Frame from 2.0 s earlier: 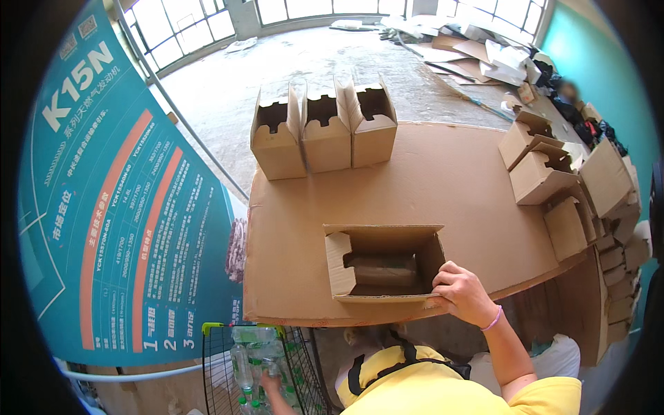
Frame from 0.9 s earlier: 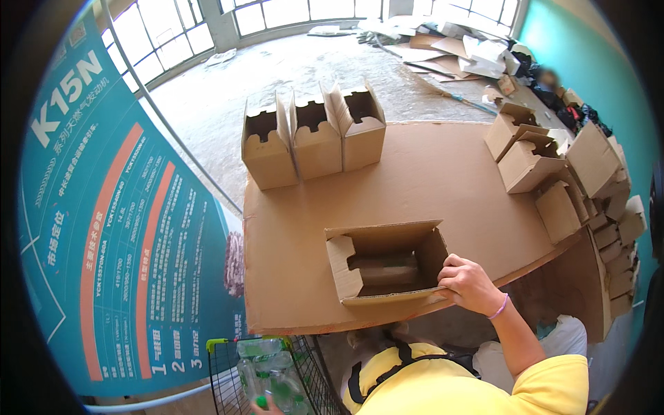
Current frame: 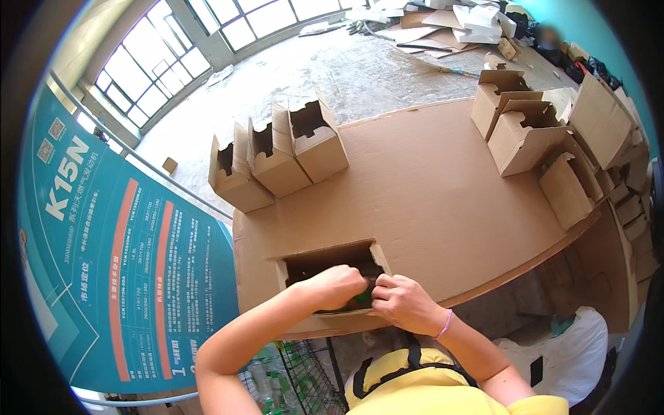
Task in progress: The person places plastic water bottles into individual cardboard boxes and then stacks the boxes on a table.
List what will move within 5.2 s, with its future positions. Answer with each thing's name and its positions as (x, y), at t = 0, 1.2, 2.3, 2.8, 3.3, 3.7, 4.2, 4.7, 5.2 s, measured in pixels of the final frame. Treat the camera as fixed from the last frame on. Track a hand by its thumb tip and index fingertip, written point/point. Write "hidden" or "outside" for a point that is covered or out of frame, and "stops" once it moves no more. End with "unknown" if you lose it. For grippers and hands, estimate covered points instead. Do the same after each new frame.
brown cardboard box: (334, 282) (328, 282) (367, 271) (383, 176) (363, 117) (359, 117) (356, 122) stops
brown cardboard box: (525, 138) (525, 138) (525, 138) (525, 138) (525, 138) (525, 138) (521, 139) (464, 177) (356, 278)
clear water bottle with green cap: (358, 292) (334, 276) hidden hidden hidden hidden hidden hidden hidden
left hand: (350, 299)/(351, 292) (306, 294)/(277, 273) (385, 326)/(371, 290) (418, 213)/(392, 190) (390, 138)/(367, 127) (376, 128)/(352, 120) (362, 192)/(353, 172) (253, 320)/(254, 318) (321, 395)/(310, 397)
right hand: (376, 312)/(379, 312) (376, 281)/(391, 249) (409, 209)/(398, 217) (422, 194)/(415, 186) (396, 150)/(395, 143) (499, 189)/(508, 152) (526, 157)/(525, 124) (475, 216)/(472, 215) (375, 309)/(370, 300)

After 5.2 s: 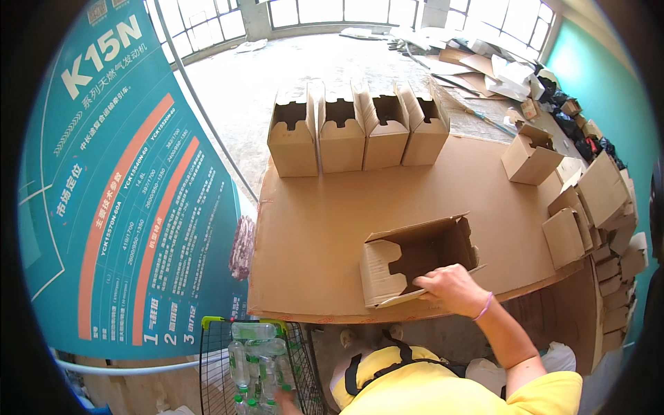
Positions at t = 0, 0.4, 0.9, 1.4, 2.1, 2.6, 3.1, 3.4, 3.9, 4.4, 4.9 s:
brown cardboard box: (419, 261) (412, 257) (415, 259) (417, 259) (413, 259) (410, 248) (411, 252) (413, 253) (410, 250) (418, 255) (414, 255)
clear water bottle with green cap: hidden hidden (223, 332) (419, 260) (407, 260) stops
clear water bottle with green cap: hidden hidden hidden hidden hidden hidden hidden hidden (234, 374) (434, 245) (391, 279)
left hand: (294, 390)/(280, 390) (300, 383)/(285, 380) (196, 348)/(200, 310) (413, 275)/(418, 247) (401, 254)/(401, 247) (240, 357)/(235, 357) (292, 360)/(286, 362) (300, 359)/(293, 362) (223, 368)/(215, 368) (415, 248)/(405, 230) (394, 283)/(385, 267)
right hand: (426, 295)/(424, 285) (432, 287)/(432, 284) (426, 292)/(428, 281) (445, 283)/(447, 283) (441, 287)/(443, 287) (440, 279)/(448, 277) (447, 279)/(451, 277) (449, 281)/(454, 279) (447, 278)/(451, 280) (444, 282)/(445, 283) (437, 286)/(439, 287)

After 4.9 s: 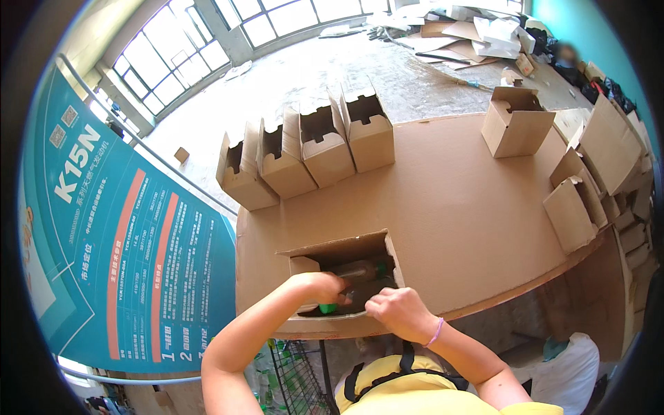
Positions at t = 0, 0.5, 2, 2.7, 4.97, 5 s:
brown cardboard box: (342, 280) (336, 283) (358, 273) (434, 174) (412, 125) (412, 125)
brown cardboard box: (516, 123) (516, 123) (516, 123) (516, 123) (350, 273) (354, 273)
left hand: (347, 302)/(344, 285) (333, 305)/(330, 287) (347, 326)/(353, 287) (455, 220)/(441, 194) (252, 375)/(243, 373) (258, 380)/(247, 377)
right hand: (377, 310)/(379, 311) (373, 315)/(371, 301) (414, 231)/(411, 230) (464, 188)/(453, 188) (389, 304)/(383, 290) (393, 300)/(389, 290)

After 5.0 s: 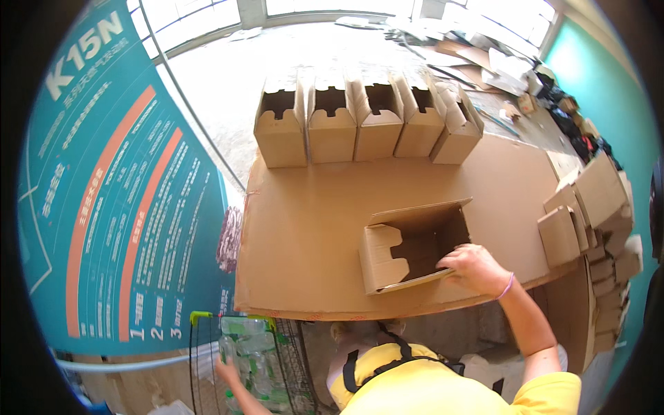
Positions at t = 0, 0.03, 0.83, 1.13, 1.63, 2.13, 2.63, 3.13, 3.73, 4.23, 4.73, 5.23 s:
brown cardboard box: (417, 247) (418, 248) (422, 257) (428, 258) (439, 265) (434, 255) (425, 255) (416, 254) (416, 257) (417, 252) (430, 255) (433, 256)
clear water bottle with green cap: hidden hidden hidden (212, 355) (441, 243) (404, 253) (415, 250) stops
clear water bottle with green cap: hidden hidden hidden hidden hidden hidden hidden hidden hidden hidden (369, 239) (410, 268)
left hand: (232, 356)/(221, 351) (236, 361)/(223, 357) (252, 346)/(236, 345) (216, 342)/(212, 333) (438, 276)/(437, 236) (391, 256)/(392, 253) (225, 317)/(225, 315) (267, 352)/(266, 355) (276, 345)/(272, 349) (244, 342)/(248, 343) (392, 284)/(371, 220) (403, 288)/(404, 263)
right hand: (446, 282)/(442, 268) (449, 279)/(446, 269) (450, 294)/(449, 287) (461, 297)/(459, 287) (463, 293)/(463, 293) (451, 295)/(450, 293) (463, 290)/(460, 286) (470, 288)/(466, 285) (471, 289)/(468, 285) (465, 287)/(462, 282) (461, 290)/(457, 284) (454, 292)/(452, 287)

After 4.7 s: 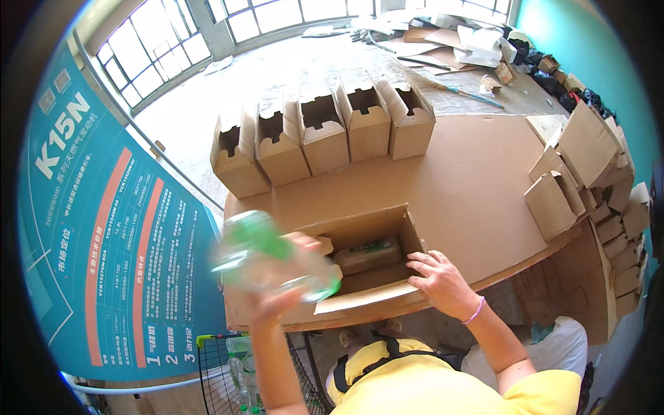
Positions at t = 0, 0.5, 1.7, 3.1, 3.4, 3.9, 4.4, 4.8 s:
brown cardboard box: (365, 259) (367, 260) (357, 263) (465, 164) (466, 160) (435, 115) (434, 113) (444, 113)
clear water bottle with green cap: (272, 259) (376, 270) hidden hidden hidden hidden hidden hidden
left hand: (296, 297)/(279, 240) (370, 291)/(370, 266) (320, 266)/(326, 235) (438, 227)/(465, 193) (444, 210)/(470, 184) (446, 143)/(449, 124) (431, 138)/(439, 119) (449, 177)/(450, 164)
right hand: (420, 287)/(414, 282) (411, 290)/(409, 285) (401, 258)/(427, 239) (475, 193)/(474, 175) (458, 211)/(476, 187) (440, 146)/(440, 133) (570, 113)/(584, 98) (592, 150)/(596, 147)

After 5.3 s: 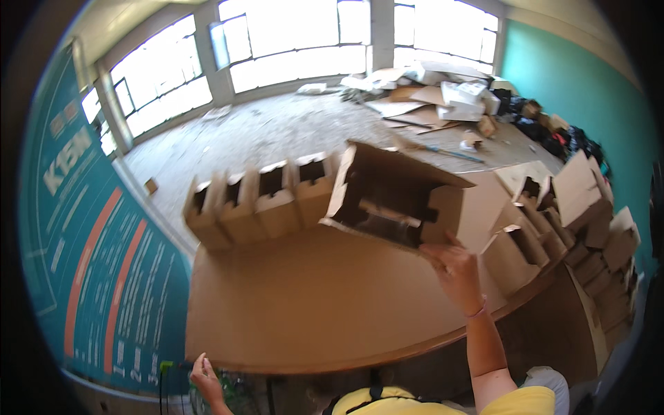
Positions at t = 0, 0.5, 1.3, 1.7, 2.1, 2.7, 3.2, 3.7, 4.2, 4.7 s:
brown cardboard box: (394, 199) (287, 318) (287, 320) (290, 317) (293, 317) (291, 316) (287, 316) (293, 305) (294, 311) (294, 313)
clear water bottle with green cap: hidden hidden hidden (213, 409) (169, 383) (293, 316) (310, 316) (285, 311) stops
left hand: (205, 360)/(205, 356) outside (236, 411)/(226, 401) (243, 412)/(233, 405) (185, 396)/(172, 376) (277, 335)/(290, 306) (296, 312)/(297, 310) (198, 310)/(197, 289) (253, 407)/(252, 409) (243, 394)/(242, 396)
right hand: (432, 259)/(424, 250) (322, 353)/(313, 345) (328, 355)/(317, 345) (334, 346)/(322, 331) (338, 340)/(336, 336) (325, 343)/(327, 341) (324, 345)/(331, 341) (333, 337)/(338, 331) (338, 338)/(339, 333) (339, 341)/(340, 338)

